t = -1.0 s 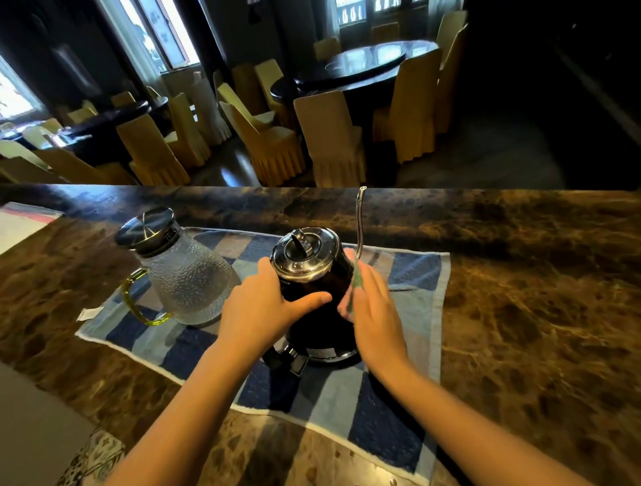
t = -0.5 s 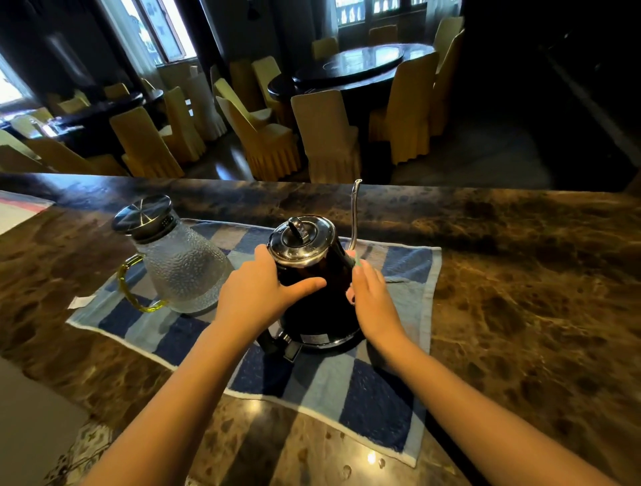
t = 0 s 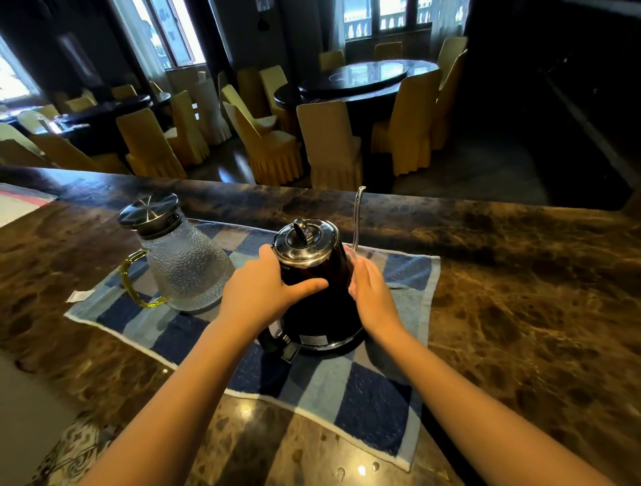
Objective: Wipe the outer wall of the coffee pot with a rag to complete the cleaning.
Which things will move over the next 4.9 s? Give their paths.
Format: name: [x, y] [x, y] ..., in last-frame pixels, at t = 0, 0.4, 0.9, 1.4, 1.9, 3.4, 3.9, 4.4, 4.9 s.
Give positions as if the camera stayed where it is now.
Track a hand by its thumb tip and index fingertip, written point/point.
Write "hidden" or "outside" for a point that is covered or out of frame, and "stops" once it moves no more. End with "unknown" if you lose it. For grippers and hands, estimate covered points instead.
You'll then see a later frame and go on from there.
green and pink rag: [352, 271] [335, 261] [331, 244] [310, 245] [343, 279] [349, 251] [340, 226] [379, 276] [370, 271]
left hand: [326, 279]/[279, 257] [325, 274]/[280, 253] [324, 275]/[278, 252] [316, 271]/[276, 259] [323, 273]/[276, 256] [322, 287]/[278, 254] [323, 289]/[277, 257] [320, 281]/[292, 242] [362, 279]/[366, 259]
right hand: [354, 256]/[337, 257] [342, 246]/[332, 232] [335, 238]/[328, 225] [316, 223]/[302, 210] [345, 256]/[331, 259] [350, 245]/[330, 254] [348, 221]/[333, 250] [393, 252]/[370, 246] [372, 235]/[360, 228]

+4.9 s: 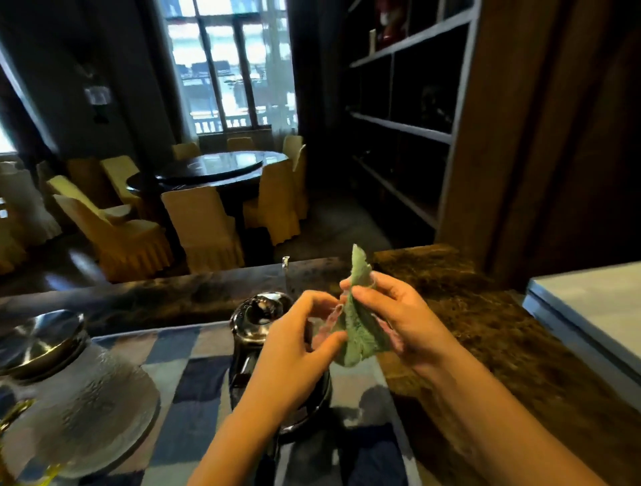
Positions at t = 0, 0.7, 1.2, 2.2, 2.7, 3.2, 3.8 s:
green and pink rag: [358, 319] [519, 347] [546, 352] [528, 386] [525, 382] [521, 370] [535, 433]
left hand: [350, 330]/[349, 310] [558, 412]/[525, 336] [513, 337]/[546, 337] [454, 339]/[489, 364] [498, 369]/[480, 363] [463, 332]/[498, 331] [485, 405]/[496, 403]
right hand: [351, 289]/[343, 286] [499, 295]/[496, 303] [562, 332]/[545, 309] [545, 341]/[522, 342] [528, 356]/[489, 365] [552, 320]/[561, 326] [530, 373]/[520, 385]

